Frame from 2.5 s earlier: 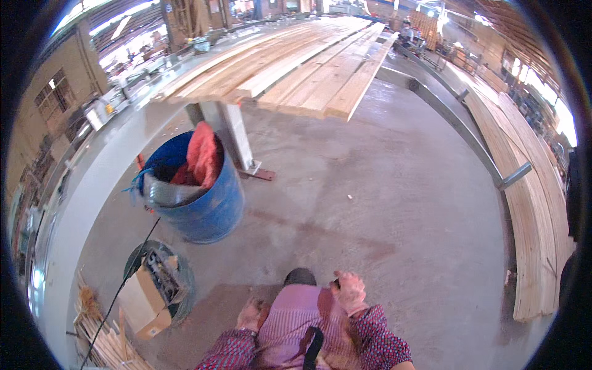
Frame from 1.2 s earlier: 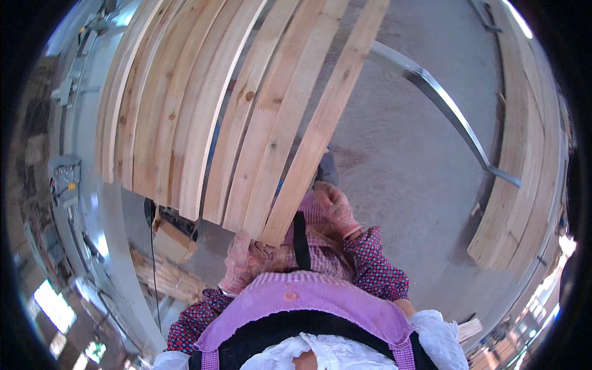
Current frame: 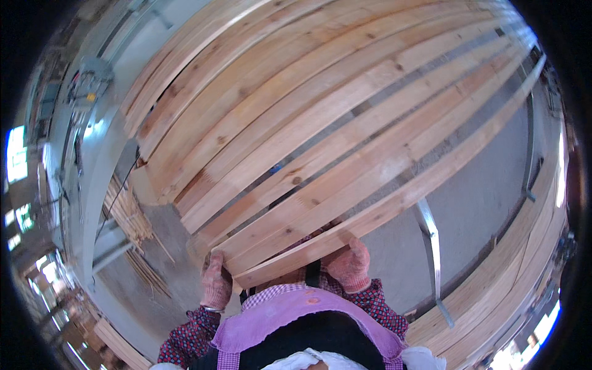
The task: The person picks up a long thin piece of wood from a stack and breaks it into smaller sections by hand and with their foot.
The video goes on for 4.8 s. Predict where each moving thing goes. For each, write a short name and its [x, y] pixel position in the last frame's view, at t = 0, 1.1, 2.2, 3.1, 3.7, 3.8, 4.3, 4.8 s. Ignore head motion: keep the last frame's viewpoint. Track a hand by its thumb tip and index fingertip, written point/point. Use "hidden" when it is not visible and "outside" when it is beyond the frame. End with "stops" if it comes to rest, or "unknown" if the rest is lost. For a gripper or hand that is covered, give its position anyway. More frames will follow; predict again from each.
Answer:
long wooden plank: [407, 196] [411, 196] [407, 209] [418, 205] [425, 202] [428, 201] [438, 176] [484, 143]
long wooden plank: [328, 111] [327, 115] [271, 128] stops
long wooden plank: [313, 92] [313, 92] [275, 118] [254, 112] [254, 112] [254, 112] [254, 112] hidden
long wooden plank: [294, 74] [294, 74] [281, 109] [302, 98] [296, 117] [296, 117] [296, 117] hidden
long wooden plank: [279, 57] [279, 57] [279, 57] [281, 83] [274, 99] [274, 99] [274, 99] hidden
long wooden plank: [266, 43] [266, 43] [266, 43] [248, 66] [221, 83] [221, 83] [221, 83] hidden
long wooden plank: [250, 31] [250, 31] [250, 31] [250, 31] [250, 31] [236, 58] [264, 29] hidden
long wooden plank: hidden [230, 39] [230, 39] [230, 39] [230, 39] [231, 47] [257, 22] hidden
long wooden plank: hidden [213, 33] [213, 33] [213, 33] [213, 33] [213, 33] [235, 11] hidden
left hand: [224, 266]/[222, 253] [180, 229]/[173, 212] [175, 198]/[183, 194] [179, 197]/[170, 179] [146, 164]/[153, 156] [143, 149]/[133, 142] [145, 135]/[133, 135] [291, 181]/[267, 138]
right hand: [355, 241]/[331, 218] [347, 237]/[331, 220] [356, 240]/[341, 226] [354, 241]/[346, 227] [364, 236]/[349, 226] [360, 235]/[347, 224] [345, 228]/[333, 214] [326, 227]/[324, 214]

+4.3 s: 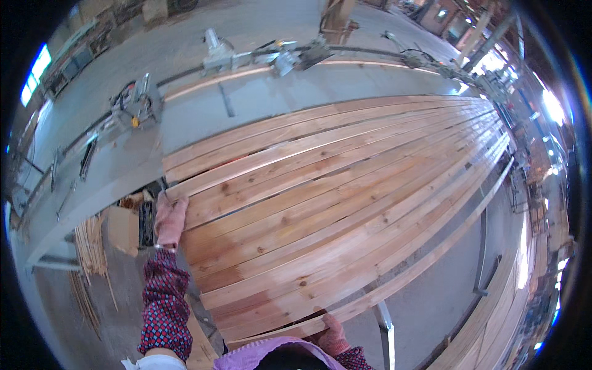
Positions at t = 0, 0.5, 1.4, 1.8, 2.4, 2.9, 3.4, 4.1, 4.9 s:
long wooden plank: [393, 285] [426, 258] [416, 255] [435, 245] [454, 229] stops
left hand: [184, 199]/[169, 190] [299, 280]/[293, 248] [303, 276]/[296, 252] [295, 272]/[290, 247] [359, 346]/[357, 321] outside outside outside outside
right hand: [326, 316]/[314, 308] [307, 316]/[308, 307] [323, 302]/[315, 295] [315, 306]/[307, 300] [370, 351]/[365, 342] outside outside outside outside

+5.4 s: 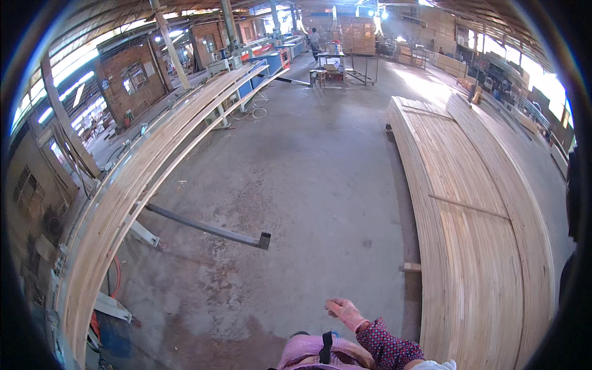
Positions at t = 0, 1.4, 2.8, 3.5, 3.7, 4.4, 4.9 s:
long wooden plank: [148, 196] [148, 196] [249, 92] [247, 77] [254, 68] stops
long wooden plank: [89, 287] [89, 287] [89, 287] [244, 76] [251, 67] stops
long wooden plank: [87, 285] [87, 285] [87, 285] [241, 77] [249, 68] stops
long wooden plank: [84, 283] [84, 283] [84, 283] [239, 78] [247, 68] stops
left hand: [259, 346]/[259, 348] [279, 164]/[279, 170] [237, 98]/[240, 100] [228, 93]/[230, 94] [241, 90]/[245, 90] [245, 75]/[240, 74] [245, 77]/[240, 79]
right hand: [326, 304]/[324, 303] [306, 130]/[305, 134] [284, 84]/[284, 87] [270, 84]/[271, 87] [272, 82]/[273, 84] [269, 76]/[272, 73] [266, 79]/[269, 79]

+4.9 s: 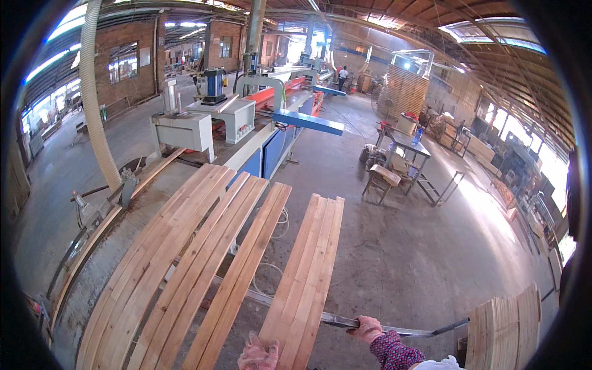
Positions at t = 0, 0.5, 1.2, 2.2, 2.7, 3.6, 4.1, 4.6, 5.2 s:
long wooden plank: [324, 282] [324, 282] [324, 282] [324, 282] [324, 282] [324, 282] [324, 282] [324, 282] outside
left hand: [277, 344]/[253, 335] [273, 344]/[249, 331] [274, 343]/[248, 331] [272, 342]/[245, 332] [272, 342]/[245, 332] [271, 344]/[246, 333] outside outside outside
right hand: [348, 332]/[355, 325] [349, 333]/[355, 327] [348, 332]/[354, 325] [348, 332]/[353, 323] [348, 332]/[353, 322] [349, 332]/[354, 324] [345, 320]/[347, 305] outside [246, 346]/[239, 345]

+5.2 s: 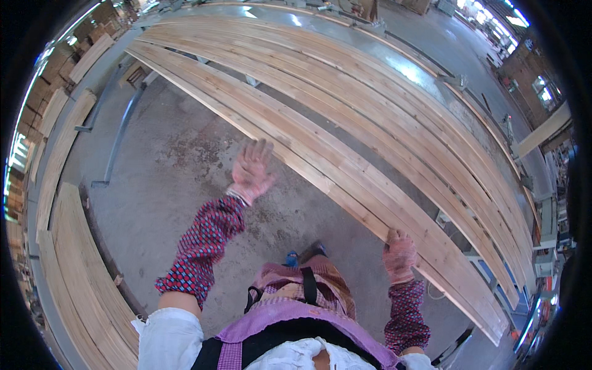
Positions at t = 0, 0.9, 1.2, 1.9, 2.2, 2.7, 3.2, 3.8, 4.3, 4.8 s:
long wooden plank: [310, 175] [270, 126] [292, 132] [295, 139] [283, 130] [242, 116] [221, 106] [226, 97] stops
long wooden plank: [316, 164] [284, 133] [295, 148] [300, 150] [287, 139] [250, 117] [229, 106] [230, 92] stops
long wooden plank: [323, 154] [323, 154] [306, 136] [307, 152] [292, 145] [258, 119] [237, 107] [236, 90] stops
long wooden plank: [329, 143] [329, 143] [329, 143] [329, 143] [314, 135] [263, 116] [241, 103] [238, 84] stops
long wooden plank: [350, 123] [350, 123] [350, 123] [350, 123] [350, 123] [298, 98] [245, 98] [240, 77] stops
long wooden plank: [355, 115] [355, 115] [355, 115] [355, 115] [355, 115] [355, 115] [355, 115] [278, 123] [263, 141] [263, 141]
long wooden plank: [366, 104] [366, 104] [366, 104] [366, 104] [366, 104] [366, 104] [366, 104] [366, 104] [314, 85] [267, 98]
left hand: [270, 172]/[268, 143] [266, 164]/[279, 133] [265, 164]/[286, 138] [290, 177]/[304, 158] [292, 179]/[308, 161] [297, 187]/[305, 164] [304, 170]/[320, 150] [304, 174]/[319, 148] [306, 156]/[306, 151] [307, 145]/[309, 140]
right hand: [388, 241]/[391, 232] [335, 202]/[340, 187] [350, 194]/[353, 189] [358, 210]/[353, 203] [355, 185]/[359, 168] [352, 157]/[359, 147] [330, 182]/[335, 182] [338, 168]/[339, 173] [371, 126]/[374, 120] [344, 156]/[346, 150]

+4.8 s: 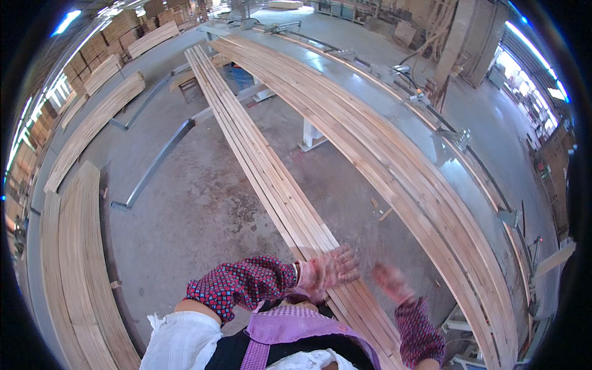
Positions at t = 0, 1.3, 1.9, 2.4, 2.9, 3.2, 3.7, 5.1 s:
long wooden plank: [324, 219] [307, 234] stops
long wooden plank: [392, 175] [363, 218] [317, 227] stops
long wooden plank: [401, 166] [401, 166] [428, 216] [358, 270] [324, 223] stops
long wooden plank: [407, 160] [407, 160] [407, 160] [407, 160] [423, 177] [402, 166] [368, 152] [356, 120]
long wooden plank: [413, 154] [413, 154] [413, 154] [413, 154] [413, 154] [413, 154] [398, 141] [362, 112]
long wooden plank: [419, 148] [419, 148] [419, 148] [419, 148] [419, 148] [419, 148] [419, 148] [361, 121]
long wooden plank: [424, 143] [424, 143] [424, 143] [424, 143] [424, 143] [424, 143] [424, 143] [379, 119]
left hand: [347, 278]/[351, 272] [354, 259]/[357, 234] [355, 263]/[355, 248] [351, 262]/[354, 232] [350, 263]/[352, 238] [360, 229]/[365, 223] [361, 208]/[378, 186] [370, 206]/[380, 183]
right hand: [374, 273]/[378, 265] [391, 257]/[389, 255] [427, 220]/[437, 212] [368, 272]/[361, 271] [414, 216]/[427, 207] [425, 212]/[428, 209] [417, 204]/[426, 196] [419, 187]/[422, 184]

